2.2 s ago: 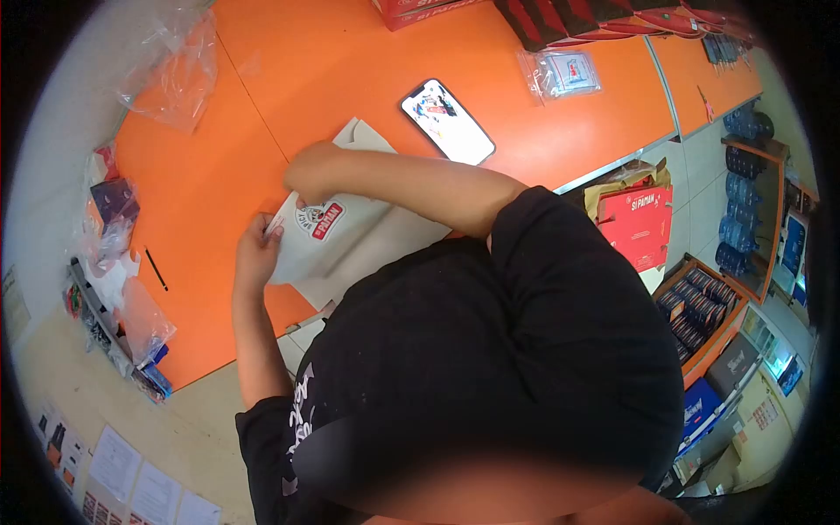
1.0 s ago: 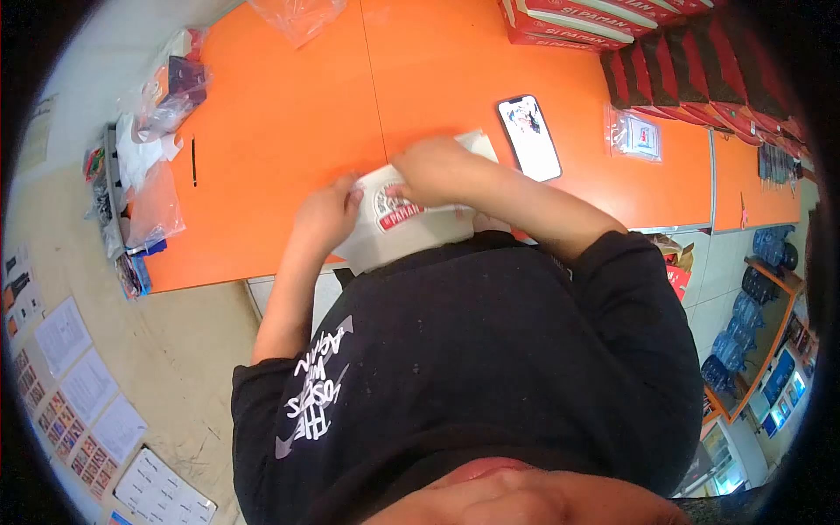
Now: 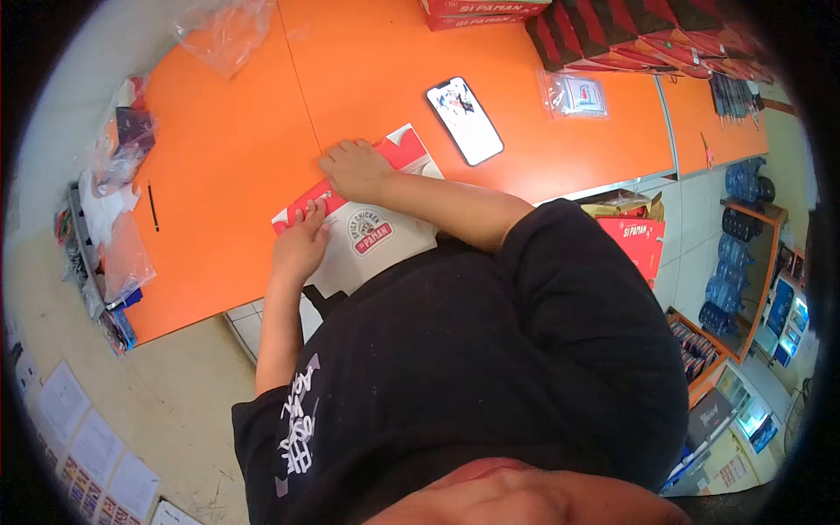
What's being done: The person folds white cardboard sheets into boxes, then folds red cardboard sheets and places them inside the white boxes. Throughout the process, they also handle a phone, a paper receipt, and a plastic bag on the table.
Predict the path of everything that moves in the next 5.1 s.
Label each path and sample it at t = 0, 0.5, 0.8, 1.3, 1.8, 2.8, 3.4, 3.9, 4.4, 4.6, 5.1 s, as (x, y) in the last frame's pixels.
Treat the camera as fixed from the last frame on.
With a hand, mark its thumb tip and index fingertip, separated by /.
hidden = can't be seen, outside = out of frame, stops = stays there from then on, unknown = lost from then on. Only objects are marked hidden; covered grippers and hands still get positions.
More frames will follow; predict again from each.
stack of flat white and red cardboard box sheets: (371, 226) (384, 186) (385, 180) (217, 262) (250, 251) (315, 191) (307, 195) (310, 238) (321, 208) (322, 204) (329, 190)
left hand: (323, 228)/(316, 201) (323, 286)/(334, 283) (319, 282)/(325, 277) (158, 371)/(139, 344) (206, 342)/(190, 325) (246, 198)/(238, 198) (215, 228)/(231, 207) (269, 232)/(302, 199) (225, 208)/(218, 187) (235, 226)/(229, 207) (272, 231)/(264, 230)
right hand: (333, 175)/(332, 164) (351, 272)/(331, 214) (343, 218)/(330, 204) (359, 186)/(332, 168) (368, 191)/(353, 170) (360, 219)/(360, 215) (381, 187)/(373, 169) (339, 271)/(315, 253) (399, 200)/(383, 182) (393, 183)/(382, 165) (395, 152)/(384, 135)

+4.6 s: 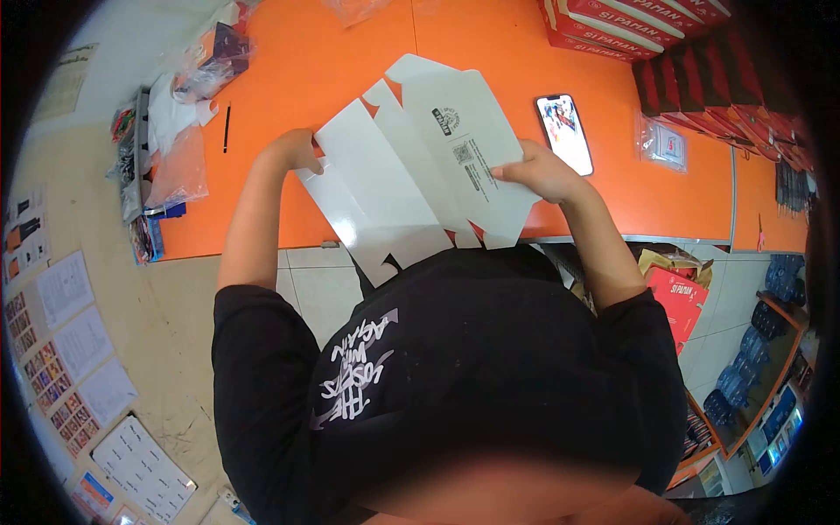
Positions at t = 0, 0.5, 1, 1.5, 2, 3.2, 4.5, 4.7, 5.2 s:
stack of flat white and red cardboard box sheets: (413, 171) (424, 160) (388, 143) (429, 171) (425, 171) (433, 171) (385, 150) (382, 158) (388, 139)
left hand: (313, 168)/(311, 149) (351, 183)/(343, 179) (327, 113)/(327, 71) (361, 145)/(356, 122) (373, 149)/(352, 131) (406, 119)/(406, 112) (426, 201)/(418, 162) (409, 219)/(404, 184) (408, 184)/(407, 180)
right hand: (496, 169)/(485, 151) (500, 143)/(490, 126) (461, 140)/(438, 119) (490, 150)/(478, 139) (479, 143)/(467, 129) (422, 96)/(418, 87) (466, 155)/(458, 150) (461, 145)/(450, 144) (479, 177)/(480, 163)

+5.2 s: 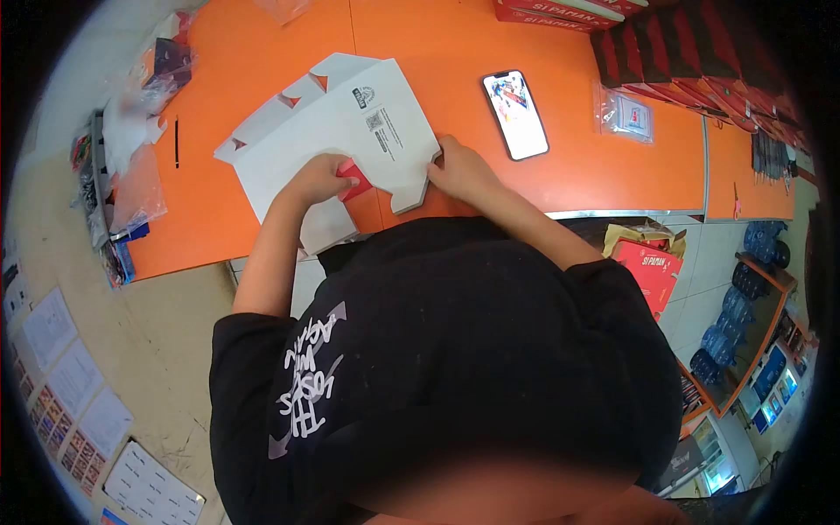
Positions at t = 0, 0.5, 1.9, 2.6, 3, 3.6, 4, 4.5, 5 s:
stack of flat white and red cardboard box sheets: (328, 138) (328, 125) (327, 138) (327, 141) (327, 145) (330, 135) (347, 160) (347, 144) (288, 91)
left hand: (354, 180)/(353, 176) (352, 173)/(356, 168) (324, 200)/(322, 193) (277, 250)/(281, 231) (287, 227)/(286, 225) (355, 140)/(349, 117) (289, 68)/(287, 56) (286, 66)/(283, 48) (178, 107)/(175, 99)
right hand: (425, 166)/(426, 151) (397, 178)/(396, 168) (401, 154)/(392, 146) (403, 153)/(390, 146) (406, 159)/(393, 150) (359, 59)/(350, 61) (321, 60)/(319, 56) (334, 37)/(327, 33) outside

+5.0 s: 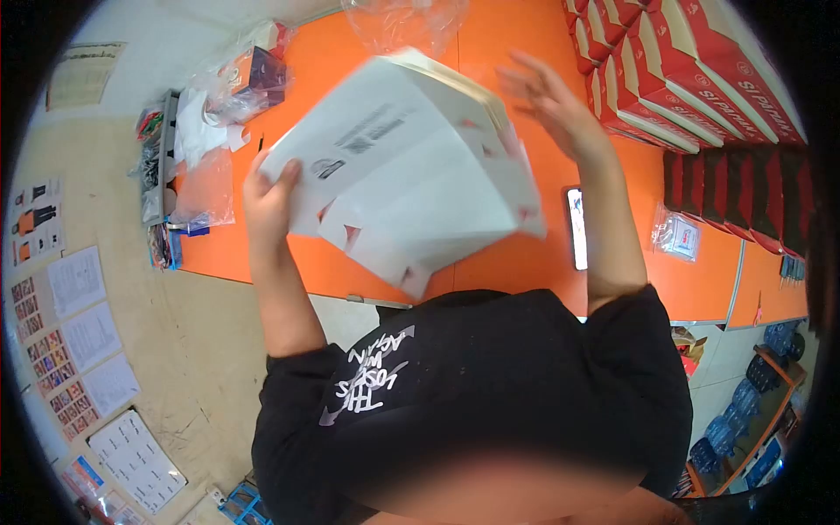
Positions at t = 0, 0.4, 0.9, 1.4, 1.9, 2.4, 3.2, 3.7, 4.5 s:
stack of flat white and red cardboard box sheets: (407, 177) (393, 180) (423, 193) (370, 181) (382, 198) (388, 185) (388, 191) (390, 194) (399, 164)
left hand: (294, 158)/(288, 145) (263, 239)/(247, 209) (319, 229)/(305, 211) (216, 215)/(203, 182) (287, 229)/(299, 189) (318, 234)/(262, 218) (319, 221)/(316, 202) (320, 223)/(321, 195) (341, 215)/(331, 205)
right hand: (540, 96)/(515, 55) (553, 129)/(552, 89) (515, 168)/(512, 137) (495, 142)/(494, 113) (506, 140)/(531, 85) (482, 159)/(482, 131) (499, 208)/(488, 164) (485, 190)/(491, 178) (480, 202)/(482, 183)

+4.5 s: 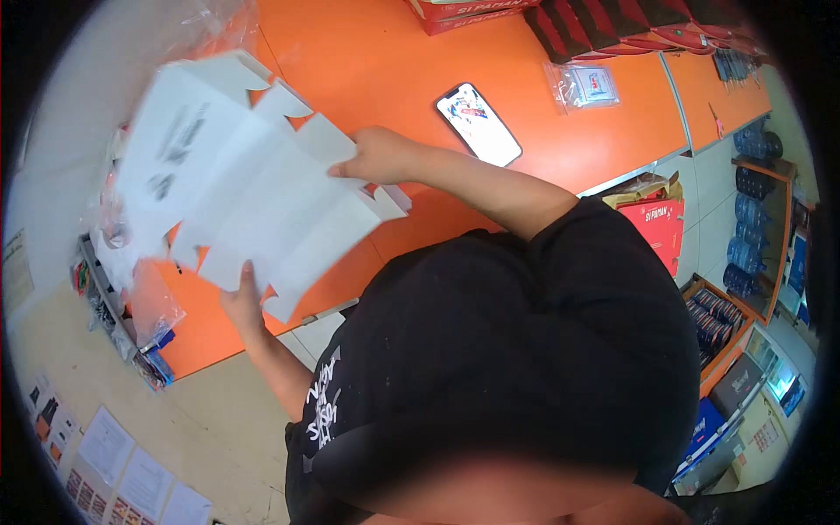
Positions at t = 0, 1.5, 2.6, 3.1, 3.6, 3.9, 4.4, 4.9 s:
stack of flat white and red cardboard box sheets: (256, 184) (334, 180) (290, 193) (307, 184) (275, 178) (284, 183) (299, 182) (300, 190)
left hand: (241, 258)/(233, 254) (254, 139)/(254, 136) (257, 141)/(254, 130) (263, 147)/(263, 137) (233, 130)/(239, 117) (258, 144)/(261, 134) (266, 148)/(267, 139) (264, 141)/(263, 135)
right hand: (339, 171)/(337, 152) (282, 126)/(279, 123) (326, 199)/(316, 204) (307, 104)/(302, 105) (288, 119)/(287, 121) (299, 163)/(299, 166) (301, 104)/(303, 105) (364, 90)/(364, 89)

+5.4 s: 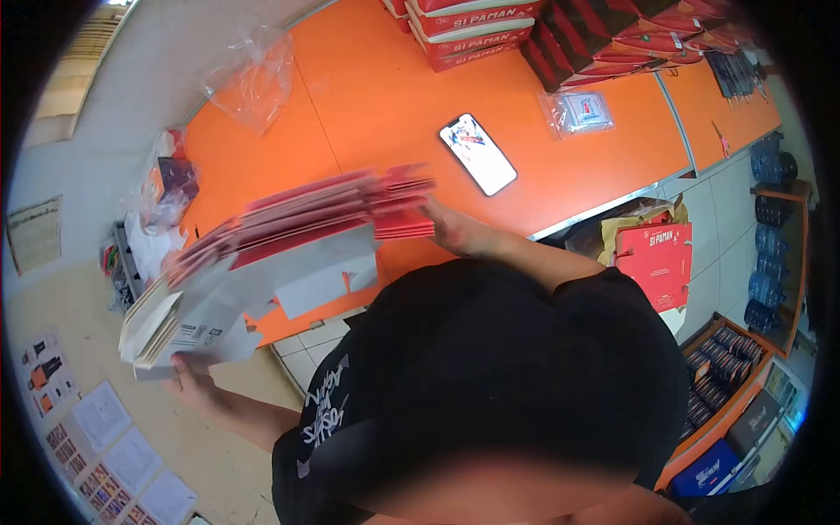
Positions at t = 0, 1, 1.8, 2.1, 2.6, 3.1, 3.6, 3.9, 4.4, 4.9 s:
stack of flat white and red cardboard box sheets: (282, 256) (332, 198) (324, 166) stops
single red and white cardboard box sheet: hidden hidden (291, 191) (279, 187) (264, 264) (236, 307) (263, 293) (296, 297) (281, 275) (288, 291)
left hand: (178, 352)/(166, 335) (327, 243)/(301, 220) (329, 230)/(326, 219) (346, 266)/(335, 241) (183, 337)/(210, 271) (270, 272)/(241, 245) (305, 279)/(279, 240) (307, 289)/(282, 252) (316, 263)/(294, 227) (315, 272)/(298, 236)
right hand: (435, 226)/(407, 182) (373, 191)/(374, 188) (359, 264)/(351, 257) (293, 207)/(283, 180) (326, 348)/(310, 354) (305, 279)/(301, 264) (308, 297)/(299, 274) (320, 261)/(298, 249) (312, 249)/(308, 231) (323, 244)/(315, 228)

